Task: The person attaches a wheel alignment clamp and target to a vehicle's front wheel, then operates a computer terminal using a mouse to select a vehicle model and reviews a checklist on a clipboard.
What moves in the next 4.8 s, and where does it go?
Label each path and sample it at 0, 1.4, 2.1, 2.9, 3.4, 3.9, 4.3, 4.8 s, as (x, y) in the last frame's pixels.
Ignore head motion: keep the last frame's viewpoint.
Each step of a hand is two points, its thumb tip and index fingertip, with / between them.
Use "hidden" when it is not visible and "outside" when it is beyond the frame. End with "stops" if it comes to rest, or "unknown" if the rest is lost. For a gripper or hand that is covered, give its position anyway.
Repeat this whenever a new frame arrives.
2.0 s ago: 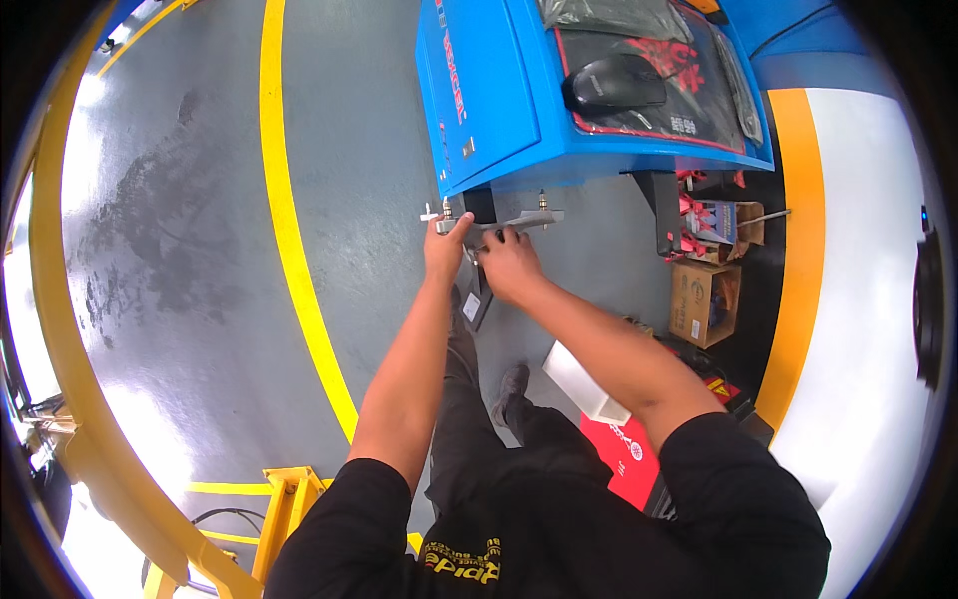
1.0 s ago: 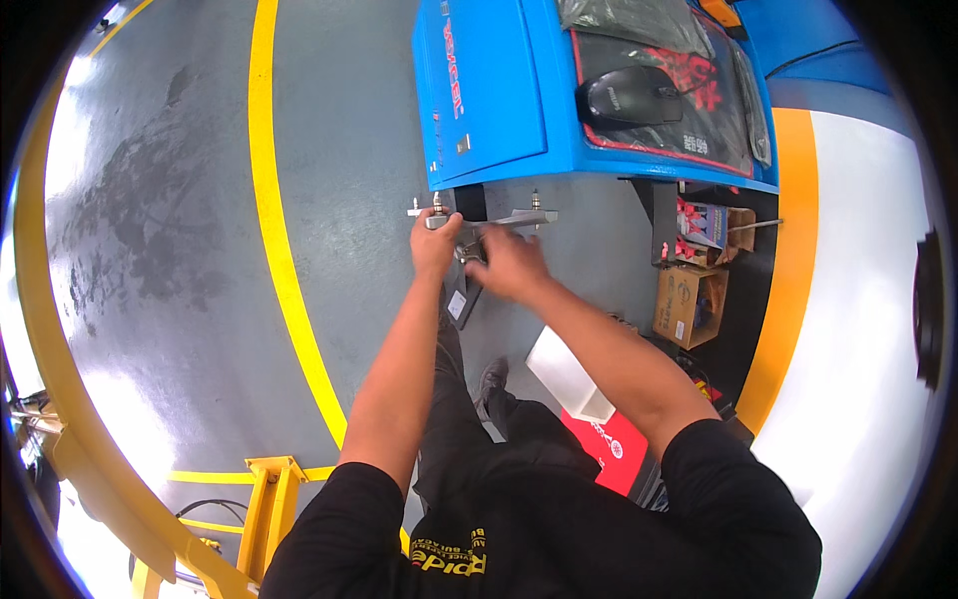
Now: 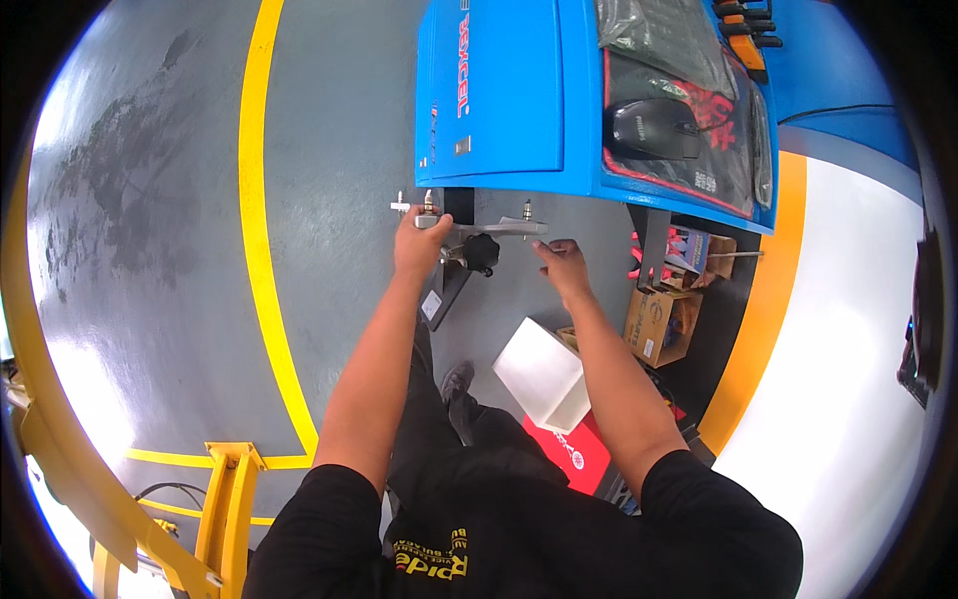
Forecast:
silver wheel alignment clamp with black knob and dotted target: (463, 250) (511, 384) outside outside outside outside outside outside
left hand: (445, 216)/(433, 213) (501, 402)/(477, 387) outside outside outside outside outside outside
right hand: (531, 249)/(536, 256) (568, 351)/(568, 348) outside/(620, 591) outside outside outside outside outside

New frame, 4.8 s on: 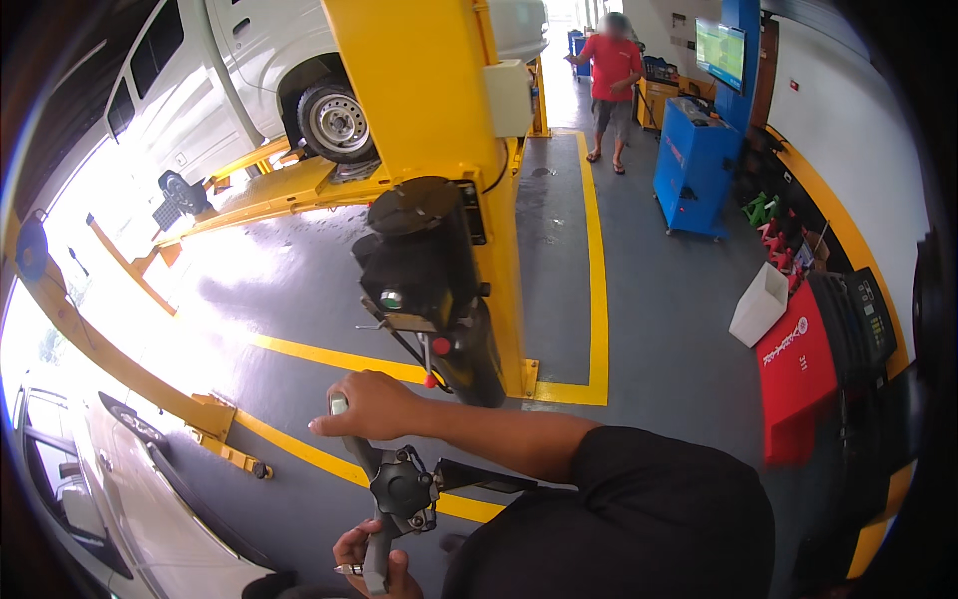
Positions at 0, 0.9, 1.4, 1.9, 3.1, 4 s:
silver wheel alignment clamp with black knob and dotted target: (400, 488) (231, 336) (250, 250) (261, 188) (322, 138) (298, 113)
left hand: (402, 543)/(356, 521) (206, 358)/(203, 344) (223, 256)/(226, 249) (237, 182)/(249, 173) (273, 108)/(281, 105) (273, 95)/(268, 93)
right hand: (316, 426)/(350, 416) (237, 281)/(252, 288) (259, 231)/(270, 226) (275, 172)/(286, 164) (302, 107)/(314, 99) (315, 87)/(326, 81)

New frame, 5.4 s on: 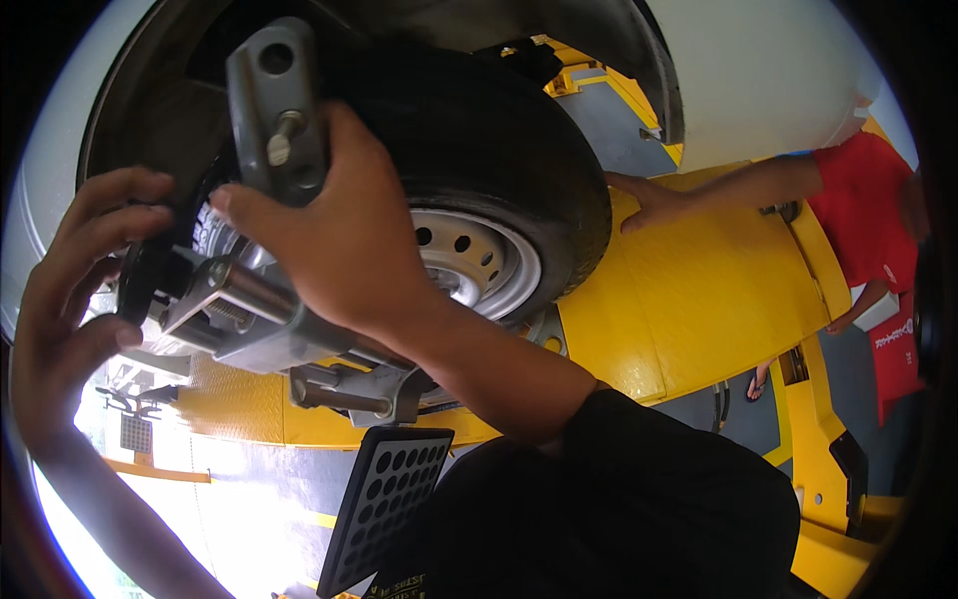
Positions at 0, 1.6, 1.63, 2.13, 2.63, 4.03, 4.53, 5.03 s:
silver wheel alignment clamp with black knob and dotted target: (292, 341) (328, 329) (334, 322) (324, 331) (329, 358) (315, 487) (329, 495) (338, 474)
left hand: (148, 327)/(147, 228) (164, 200)/(156, 135) (167, 196)/(159, 133) (163, 206)/(153, 161) (100, 334)/(79, 163) (178, 541)/(138, 458) (200, 561)/(156, 486) (192, 496)/(132, 400)
right hand: (225, 204)/(278, 145) (463, 448)/(443, 397) (463, 450)/(444, 394) (461, 396)/(466, 354) (433, 409)/(432, 397) (410, 501)/(408, 486) (431, 507)/(430, 498) (431, 485)/(428, 470)

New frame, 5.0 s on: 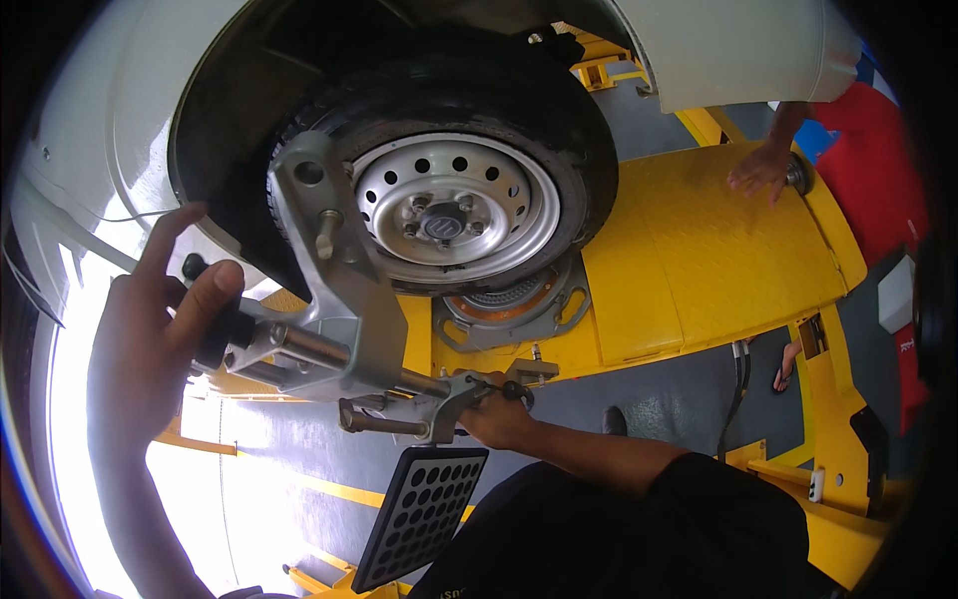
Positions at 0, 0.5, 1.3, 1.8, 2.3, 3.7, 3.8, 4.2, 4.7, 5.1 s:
silver wheel alignment clamp with black knob and dotted target: (367, 359) (385, 345) (395, 308) (390, 287) (386, 278) (395, 255) (392, 256) (393, 254) (404, 250) (385, 262)
left hand: (247, 275)/(207, 240) (217, 406)/(245, 259) (247, 318)/(253, 205) (259, 225)/(225, 205) (205, 257)/(226, 202) (265, 210)/(282, 130) (274, 161)/(249, 133) (264, 211)/(294, 127) (284, 217)/(294, 130) (301, 170)/(258, 134)
right hand: (453, 412)/(453, 400) (456, 383)/(454, 367) (452, 351)/(449, 335) (449, 330)/(442, 317) (440, 326)/(438, 316) (445, 338)/(447, 336) (447, 338)/(449, 335) (448, 333)/(448, 329) (446, 325)/(444, 324) (443, 341)/(442, 330)

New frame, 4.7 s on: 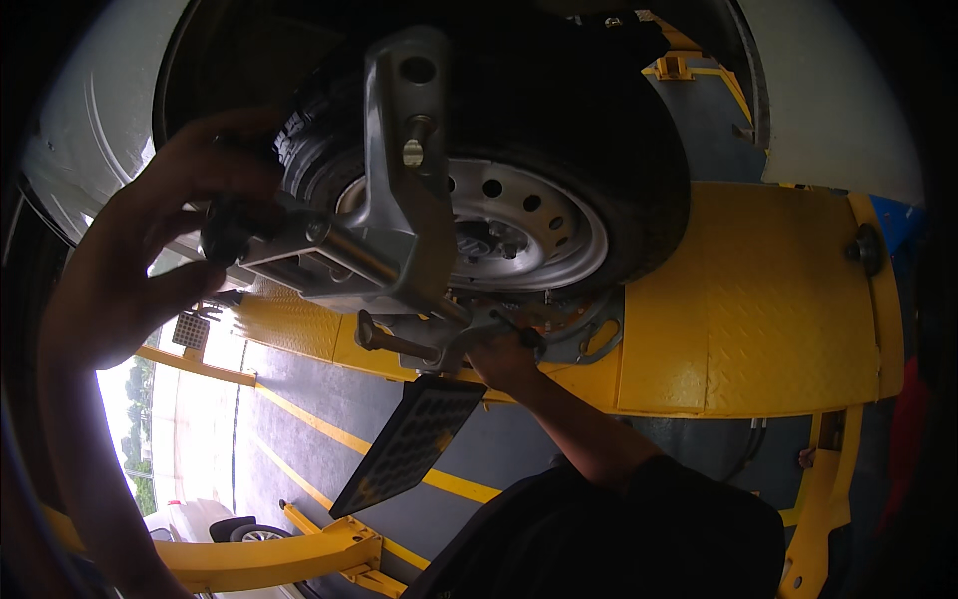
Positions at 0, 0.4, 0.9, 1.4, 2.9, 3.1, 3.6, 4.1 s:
silver wheel alignment clamp with black knob and dotted target: (416, 285) (398, 285) (403, 276) (395, 287) (417, 283) (426, 271) (411, 269) (454, 349)
left hand: (249, 304)/(263, 172) (274, 225)/(240, 155) (267, 231)/(258, 132) (271, 231)/(251, 116) (270, 301)/(275, 199) (309, 271)/(305, 181) (235, 236)/(246, 112) (297, 198)/(310, 147)
right hand: (462, 344)/(460, 342) (459, 352)/(460, 341) (475, 349)/(496, 290) (528, 422)/(515, 380) (490, 340)/(471, 319) (493, 334)/(470, 319) (486, 338)/(464, 323) (502, 337)/(472, 331)

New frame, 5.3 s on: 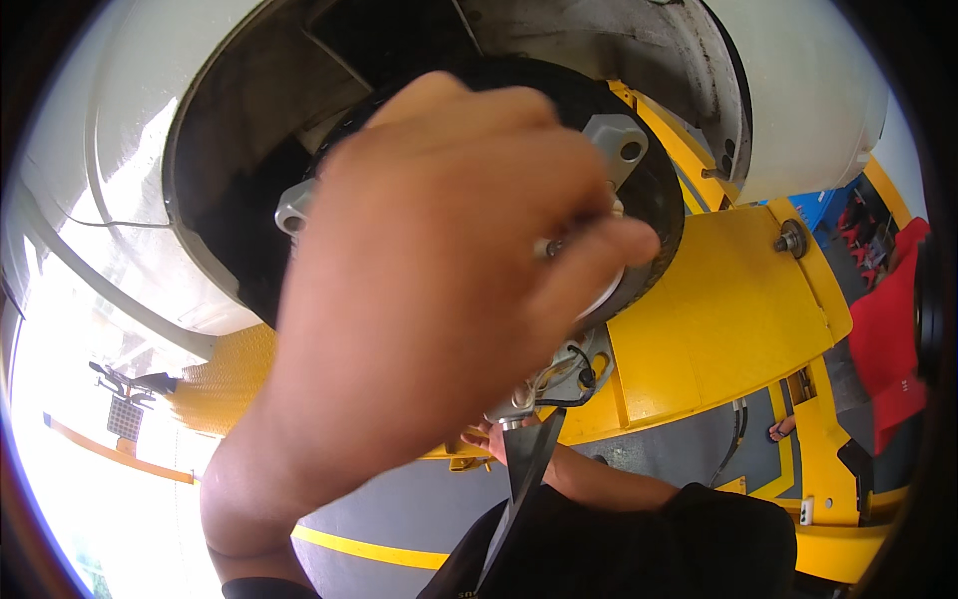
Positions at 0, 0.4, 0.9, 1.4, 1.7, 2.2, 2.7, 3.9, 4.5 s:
silver wheel alignment clamp with black knob and dotted target: (542, 380) (484, 330) (494, 340) (487, 338) (503, 334) (487, 341) (504, 334) (497, 338) (488, 342)
left hand: (568, 235)/(556, 179) (352, 129)/(358, 134) (466, 266)/(444, 216) (321, 161)/(337, 150) (428, 183)/(403, 94) (358, 248)/(293, 124) (473, 236)/(383, 134) (525, 273)/(479, 123) (486, 243)/(466, 153)
right hand: (482, 413)/(471, 399) (502, 393)/(471, 410) (498, 394)/(462, 407) (500, 382)/(458, 404) (500, 382)/(458, 405) (490, 387)/(452, 408) (499, 386)/(459, 406) (481, 396)/(452, 402) (480, 393)/(451, 407)

